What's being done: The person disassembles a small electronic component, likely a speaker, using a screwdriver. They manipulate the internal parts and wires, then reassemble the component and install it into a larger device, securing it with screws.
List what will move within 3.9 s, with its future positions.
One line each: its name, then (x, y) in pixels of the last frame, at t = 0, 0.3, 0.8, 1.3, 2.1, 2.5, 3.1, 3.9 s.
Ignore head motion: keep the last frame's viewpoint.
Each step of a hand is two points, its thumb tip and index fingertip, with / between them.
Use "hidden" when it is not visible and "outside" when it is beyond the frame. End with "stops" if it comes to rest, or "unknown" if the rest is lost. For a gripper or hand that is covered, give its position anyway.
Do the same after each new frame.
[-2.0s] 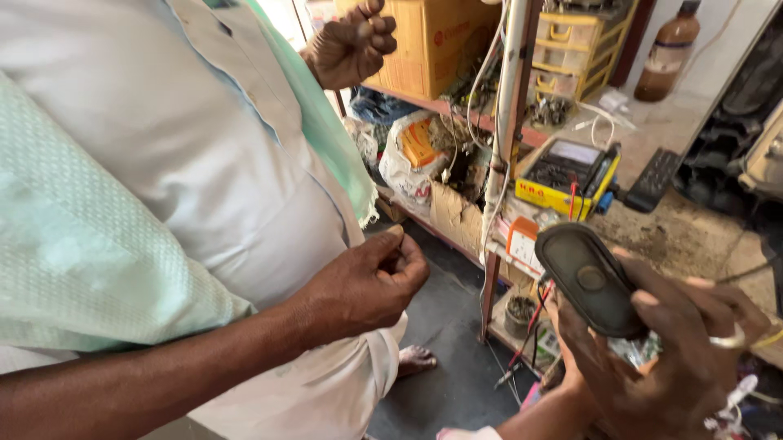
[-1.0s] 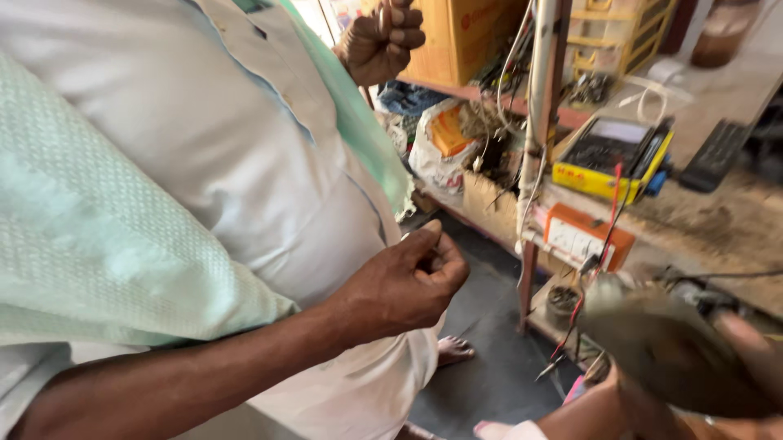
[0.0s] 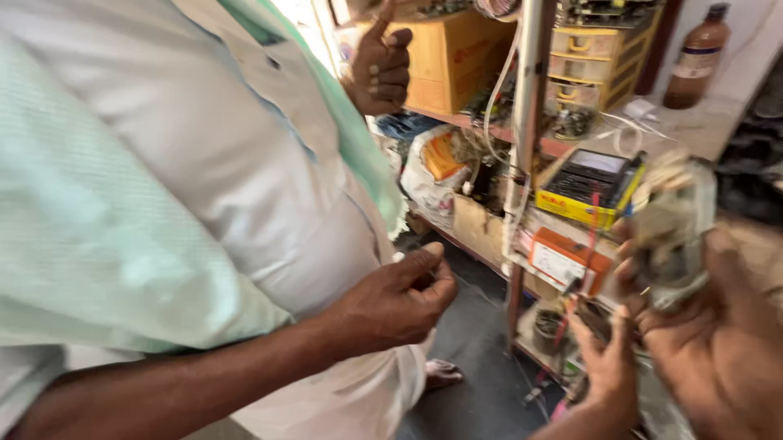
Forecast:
oval speaker with black cone and metal frame: (670, 232) (624, 272) (594, 282) (575, 287) (653, 277) (607, 274) outside (715, 410)
oval speaker with yellow and black wires: (593, 320) (576, 311) hidden hidden (593, 289) (564, 309) (663, 153) (741, 52)
left hand: (410, 248)/(404, 253) (398, 245)/(392, 251) (397, 250)/(390, 253) (389, 246)/(389, 246) (398, 238)/(407, 232) (382, 261)/(398, 251) (644, 141)/(661, 120) (764, 74)/(735, 17)
right hand: (704, 238)/(654, 219) (639, 277)/(621, 261) (583, 316)/(637, 277) (607, 291)/(597, 274) (564, 324)/(632, 299) (588, 298)/(648, 281) outside outside

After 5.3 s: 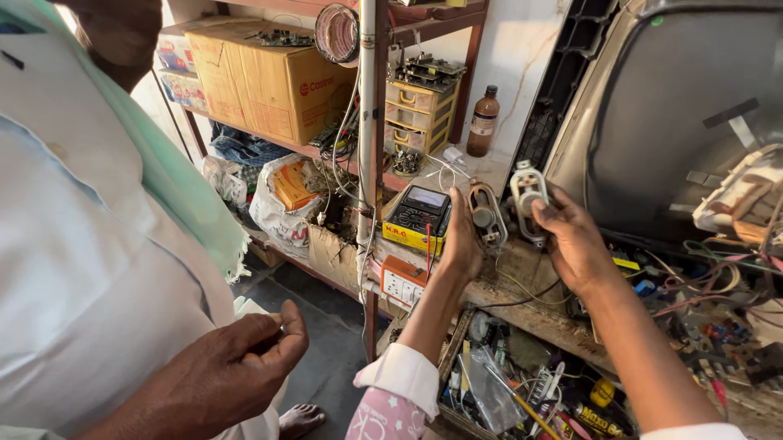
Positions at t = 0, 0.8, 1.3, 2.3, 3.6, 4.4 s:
oval speaker with black cone and metal frame: (530, 204) (516, 205) (539, 134) (538, 145) hidden outside
oval speaker with yellow and black wires: (486, 216) (481, 212) (497, 276) (492, 279) (482, 266) (525, 276)
left hand: (450, 190)/(487, 185) (433, 185)/(479, 181) (480, 250)/(486, 243) (471, 255)/(490, 251) (509, 272)/(496, 240) (559, 287)/(541, 252)
right hand: (535, 204)/(526, 186) (518, 205)/(528, 177) (526, 149)/(545, 115) (515, 159)/(552, 129) (538, 371)/(539, 358) (534, 320)/(538, 328)

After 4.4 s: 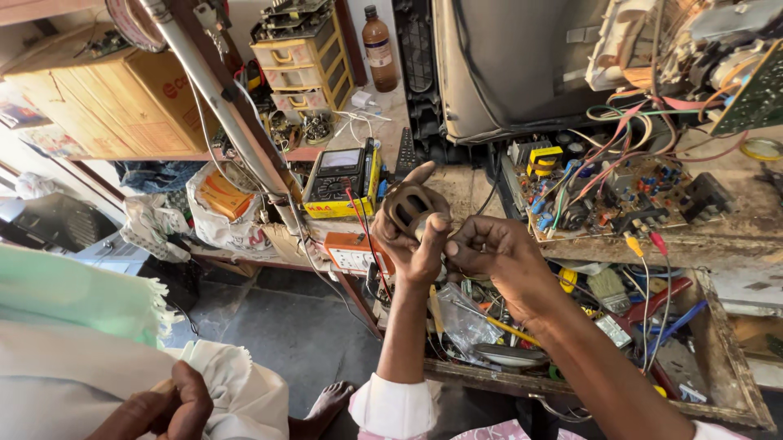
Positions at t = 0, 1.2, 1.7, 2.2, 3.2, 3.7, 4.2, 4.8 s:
oval speaker with black cone and metal frame: (510, 354) (510, 354) (510, 354) (510, 354) (510, 354) (497, 366) (474, 361) (474, 361)
oval speaker with yellow and black wires: (416, 213) (450, 219) (418, 263) (425, 296) (428, 306) (434, 302) (442, 304) (445, 314)
left hand: (446, 213)/(429, 179) (464, 230)/(460, 221) (427, 272)/(423, 256) (381, 291)/(427, 271) (424, 281)/(428, 286) (432, 283)/(435, 288) (438, 283)/(438, 290) (445, 292)/(447, 296)
right hand: (449, 249)/(456, 255) (490, 246)/(501, 245) (559, 324)/(554, 310) (642, 344)/(633, 331) (698, 419)/(691, 418) (562, 392)/(528, 361) (549, 380)/(528, 367) (533, 377)/(529, 373)

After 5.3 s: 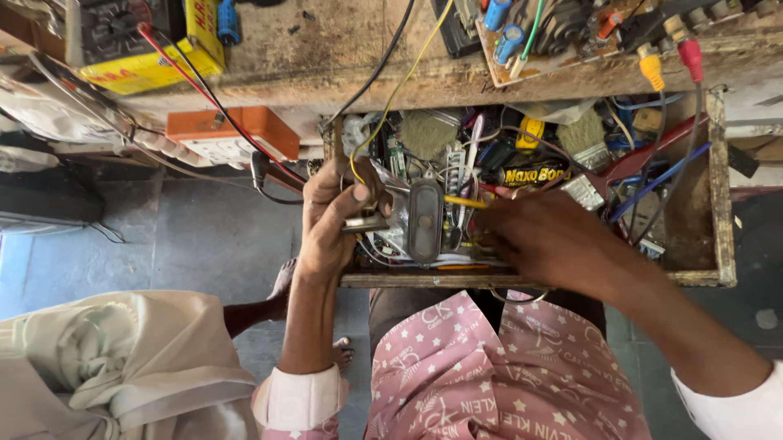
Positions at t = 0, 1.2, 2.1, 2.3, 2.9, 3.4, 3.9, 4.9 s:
oval speaker with yellow and black wires: (363, 220) (365, 230) (368, 230) (371, 228) (372, 231) (370, 235) (366, 227) (371, 234)
green-handled screwdriver with yellow shaft: (470, 203) (533, 233) stops
small orange-handled tool: hidden (456, 188) (437, 202) (434, 213) (436, 209) (413, 247) (426, 218) (406, 247)
left hand: (364, 187)/(369, 188) (355, 180)/(366, 171) (362, 183)/(373, 173) (364, 181)/(375, 167) (364, 186)/(375, 176) (364, 185)/(373, 182) (359, 180)/(368, 181) (361, 180)/(368, 174)
right hand: (499, 249)/(484, 233) (429, 198)/(434, 185) (403, 208)/(401, 198) (400, 213)/(398, 198) (402, 209)/(405, 196) (381, 226)/(386, 213) (393, 211)/(394, 196) (388, 224)/(376, 208)

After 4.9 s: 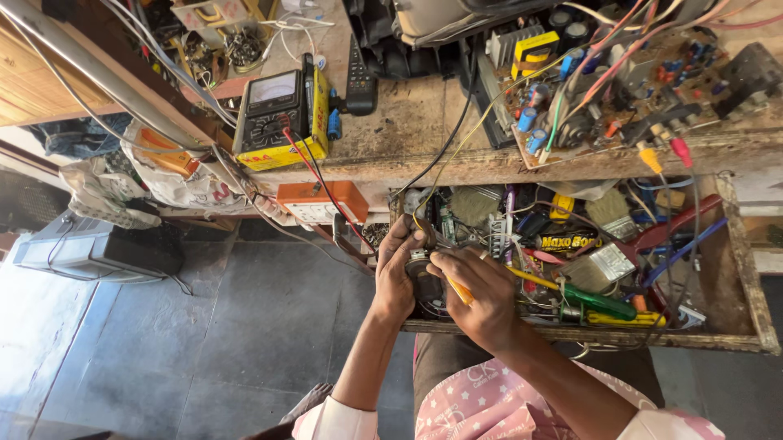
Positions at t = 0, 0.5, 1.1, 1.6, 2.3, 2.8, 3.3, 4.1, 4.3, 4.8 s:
small orange-handled tool: (456, 286) (481, 258) (465, 282) (514, 269) outside hidden hidden hidden hidden hidden
slim white-handled tool: hidden hidden hidden hidden hidden hidden (678, 233) (487, 270) (486, 273) (472, 303)
left hand: (420, 236)/(425, 232) (416, 235)/(422, 226) (419, 237)/(424, 220) (403, 242)/(412, 237) (410, 232)/(418, 232) (414, 239)/(424, 244) (418, 236)/(427, 241) (420, 236)/(430, 234) (423, 238)/(431, 238) (429, 239)/(431, 240)
right hand: (441, 269)/(435, 253) (451, 260)/(449, 247) (442, 267)/(446, 253) (492, 264)/(494, 255) outside unknown

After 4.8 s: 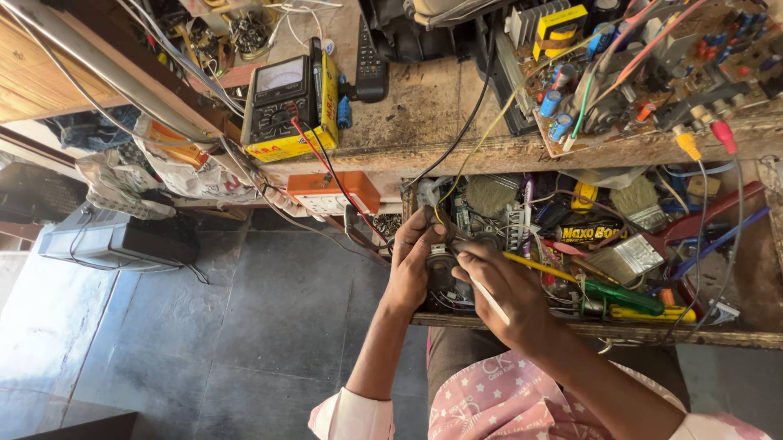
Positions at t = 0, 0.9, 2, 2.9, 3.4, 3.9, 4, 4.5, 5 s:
oval speaker with yellow and black wires: (442, 266) (439, 271) (457, 287) (461, 290) (460, 292) (462, 290) (461, 290) (461, 292) (460, 285)
slim white-handled tool: (487, 297) (520, 271) (503, 276) (500, 275) (490, 286) (504, 270) (504, 272) (493, 291) (523, 272)
left hand: (441, 230)/(443, 231) (438, 226)/(444, 230) (455, 241)/(455, 251) (457, 242)/(458, 250) (459, 239)/(460, 247) (458, 241)/(463, 241) (459, 241)/(464, 243) (462, 241)/(461, 250) (451, 233)/(453, 240)
right hand: (464, 268)/(464, 258) (488, 259)/(495, 244) (475, 274)/(477, 266) (469, 276)/(471, 270) (466, 278)/(467, 266) (479, 269)/(476, 268) (479, 270)/(476, 269) (466, 280)/(469, 271) (492, 266)/(494, 256)

